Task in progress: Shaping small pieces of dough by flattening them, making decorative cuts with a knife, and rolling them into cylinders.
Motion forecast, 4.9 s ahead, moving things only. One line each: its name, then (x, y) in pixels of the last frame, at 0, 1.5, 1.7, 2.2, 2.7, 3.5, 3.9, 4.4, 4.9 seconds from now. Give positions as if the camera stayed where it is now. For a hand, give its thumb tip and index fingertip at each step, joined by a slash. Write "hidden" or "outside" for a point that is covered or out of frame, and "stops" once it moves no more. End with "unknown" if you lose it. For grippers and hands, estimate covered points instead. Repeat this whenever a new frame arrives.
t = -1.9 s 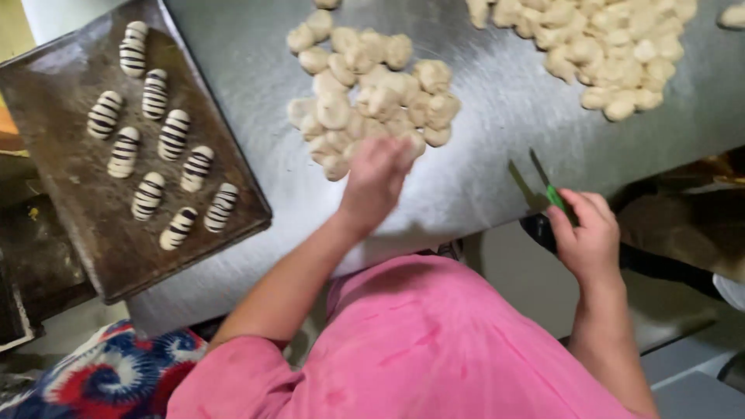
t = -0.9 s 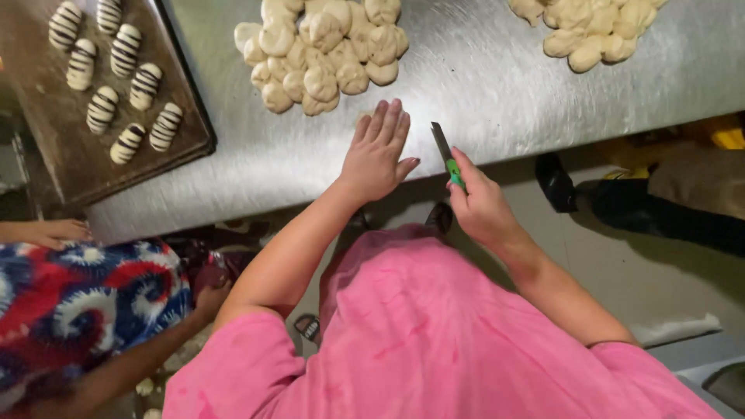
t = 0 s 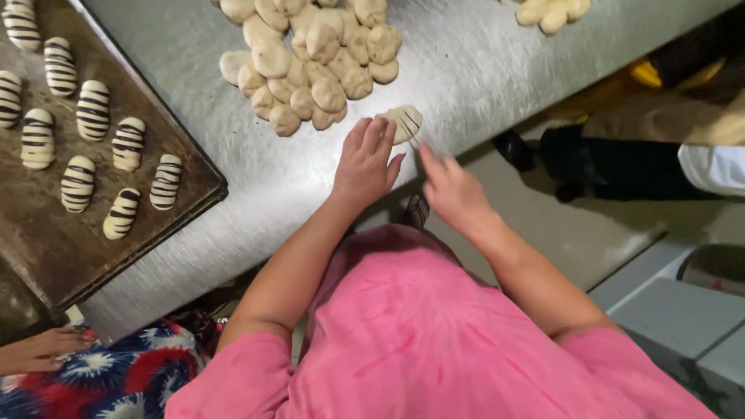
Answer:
green-handled knife: (416, 144) (476, 37) (476, 37) (476, 37) (476, 37) (467, 93) (449, 110) (510, 121) (542, 125)
small filled dough piece: (402, 122) (397, 128) (412, 162) (396, 140) (404, 135) outside outside stops
small filled dough piece: outside outside outside outside outside outside outside (391, 104) (411, 118)
left hand: (405, 159)/(395, 127) (394, 136)/(388, 116) (411, 174)/(399, 151) (405, 153)/(384, 134) (416, 160)/(385, 121) outside outside (383, 75)/(370, 80) (435, 161)/(418, 131)
right hand: (432, 186)/(420, 150) (401, 132)/(398, 120) (418, 168)/(414, 146) (406, 153)/(402, 130) (439, 101)/(434, 69) (489, 117)/(491, 94) (474, 140)/(477, 118) (518, 147)/(519, 129) (530, 152)/(525, 135)

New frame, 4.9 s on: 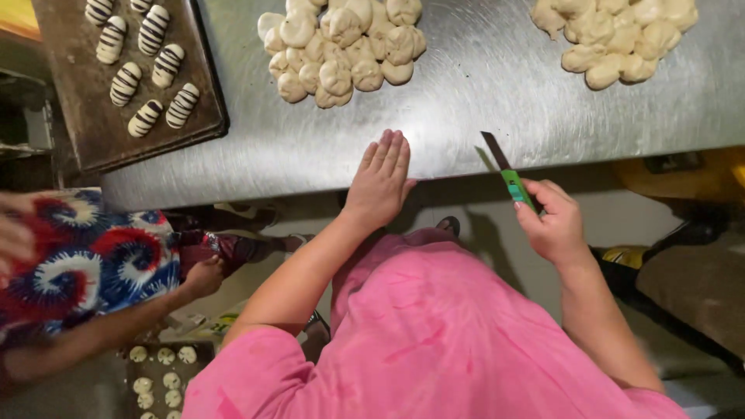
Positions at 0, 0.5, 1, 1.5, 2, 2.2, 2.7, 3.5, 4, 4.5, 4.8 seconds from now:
green-handled knife: (511, 178) (482, 190) (476, 195) (491, 179) (479, 171) (462, 175) (397, 157) (385, 167) (370, 144) (377, 183) (445, 119)
small filled dough piece: (398, 126) (412, 142) hidden hidden hidden hidden (380, 141) (377, 139) stops
left hand: (416, 175)/(407, 141) (433, 165)/(403, 118) (424, 155)/(412, 130) (415, 166)/(390, 121) (420, 176)/(404, 129) (412, 178)/(399, 135) (382, 165)/(384, 132) (369, 155)/(372, 136) (362, 159)/(365, 149) (354, 163)/(360, 151) (353, 148)/(355, 132)
right hand: (518, 203)/(519, 184) (487, 210)/(483, 190) (482, 215)/(486, 197) (492, 191)/(492, 179) (481, 190)/(484, 164) (470, 197)/(471, 161) (409, 204)/(406, 163) (384, 220)/(387, 177) (371, 207)/(373, 165) (382, 232)/(382, 188) (454, 161)/(435, 123)

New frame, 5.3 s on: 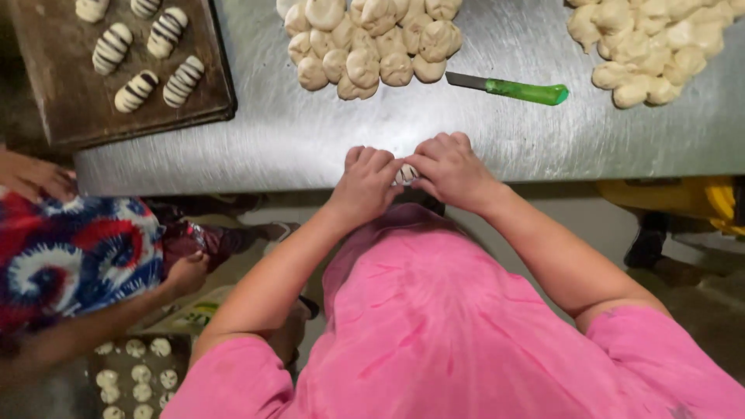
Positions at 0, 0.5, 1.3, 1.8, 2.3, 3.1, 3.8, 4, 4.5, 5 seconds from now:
green-handled knife: (508, 88) (508, 88) (492, 89) (498, 100) (504, 102) (531, 194) (436, 140) (441, 164) (425, 145) (417, 157)
small filled dough piece: (406, 173) (395, 145) (92, 89) (76, 104) stops
small filled dough piece: (293, 8) (293, 8) (293, 8) (293, 8) outside (431, 134) (429, 129) (427, 135) (417, 137) (417, 141)
left hand: (402, 190)/(402, 158) (401, 162)/(390, 131) (110, 105)/(94, 89) (233, 36)/outside outside (437, 173)/(433, 133) (426, 148)/(432, 119) (423, 148)/(428, 125) (411, 145)/(414, 122) (408, 145)/(411, 133)
right hand: (405, 187)/(412, 162) (396, 157)/(403, 134) (470, 104)/(496, 69) (486, 106)/(497, 84) (500, 113)/(511, 105) (541, 192)/(535, 188) (439, 174)/(445, 130) (434, 210)/(441, 170) (419, 188)/(426, 147) (409, 200)/(418, 162)

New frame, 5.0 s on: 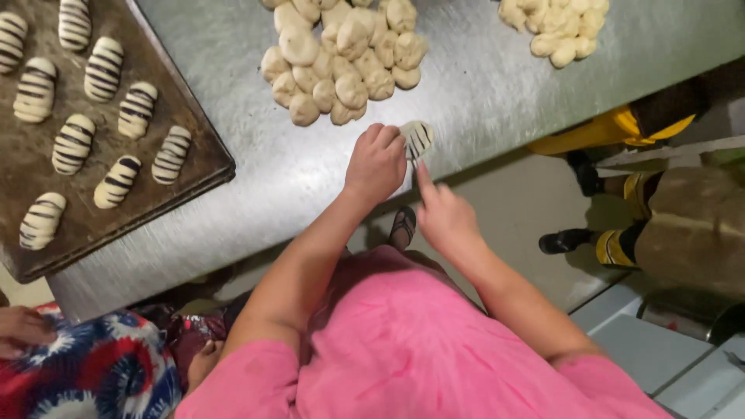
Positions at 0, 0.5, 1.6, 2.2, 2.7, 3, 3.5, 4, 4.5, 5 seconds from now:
green-handled knife: (413, 156) (414, 140) (477, 74) (477, 74) (465, 87) (451, 98) (489, 131) (553, 126) (517, 139) (479, 148)
small filled dough piece: (416, 140) (413, 131) (417, 152) (420, 138) (230, 120) (7, 139) (13, 163) stops
small filled dough piece: (298, 45) (298, 45) (298, 45) (298, 45) (298, 45) (298, 45) (292, 31) (381, 54) (405, 100) (422, 134)
left hand: (405, 146)/(403, 136) (394, 145)/(393, 142) (427, 168)/(410, 142) (431, 159)/(402, 122) (248, 128)/(238, 117) (30, 150)/outside (304, 44)/(284, 35) (389, 82)/(393, 54) (447, 167)/(433, 131) (433, 154)/(419, 123)
right hand: (423, 196)/(419, 159) (422, 193)/(416, 154) (421, 162)/(415, 141) (444, 132)/(439, 105) (478, 96)/(478, 81) (462, 111)/(465, 96) (490, 140)/(497, 123) (546, 141)/(550, 126) (524, 147)/(511, 139) (487, 165)/(479, 137)

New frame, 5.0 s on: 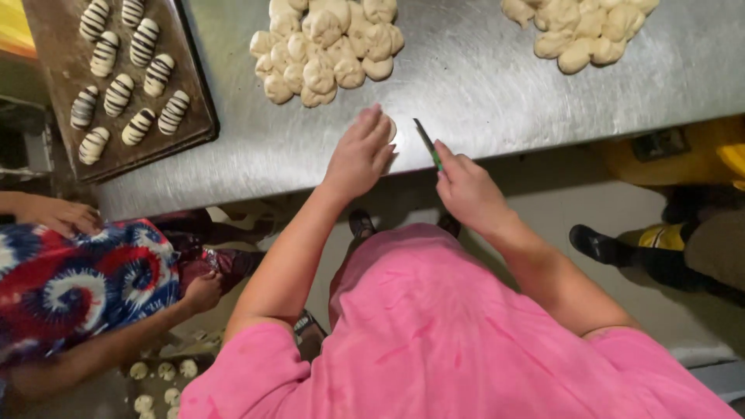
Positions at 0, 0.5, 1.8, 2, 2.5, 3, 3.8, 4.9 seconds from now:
green-handled knife: (432, 151) (389, 137) (370, 146) (387, 128) (436, 79) (436, 79) (436, 79) (456, 108)
small filled dough piece: (388, 129) (371, 130) (365, 133) (364, 135) (368, 142) (367, 146) (373, 138) (62, 52)
left hand: (395, 150)/(386, 118) (381, 150)/(372, 122) (362, 158)/(361, 149) (359, 156)/(359, 144) (371, 143)/(364, 127) (376, 163)/(363, 135) (383, 156)/(358, 122) (83, 65)/(62, 48)
right hand: (441, 171)/(435, 140) (412, 182)/(396, 153) (389, 191)/(375, 158) (422, 202)/(404, 170) (374, 141)/(374, 131) (369, 160)/(369, 138) (384, 153)/(378, 123) (463, 118)/(468, 101)

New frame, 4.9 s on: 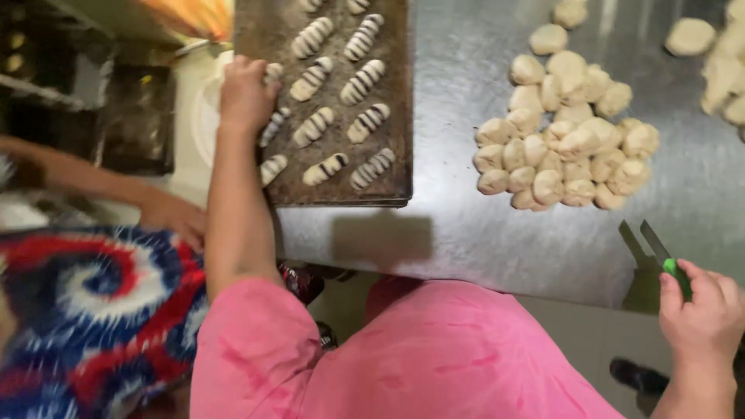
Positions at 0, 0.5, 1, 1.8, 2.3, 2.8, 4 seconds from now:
green-handled knife: (669, 265) (701, 307) (685, 351) (641, 328) (594, 271) (571, 265) (678, 253)
small filled dough piece: (272, 73) (257, 93) stops
small filled dough piece: (526, 70) (535, 65) (589, 276) (594, 266) (574, 256) stops
left hand: (275, 84)/(262, 61) (551, 66)/(533, 57) (580, 267)/(590, 251) (591, 291)/(599, 248) (563, 282)/(570, 250) (550, 274)/(558, 250) (557, 259)/(561, 236)
right hand: (670, 276)/(683, 263) (697, 319)/(712, 305) (691, 342)/(686, 326) (627, 338)/(633, 304) (587, 312)/(591, 279) (567, 307)/(571, 272) (591, 256)/(588, 245)

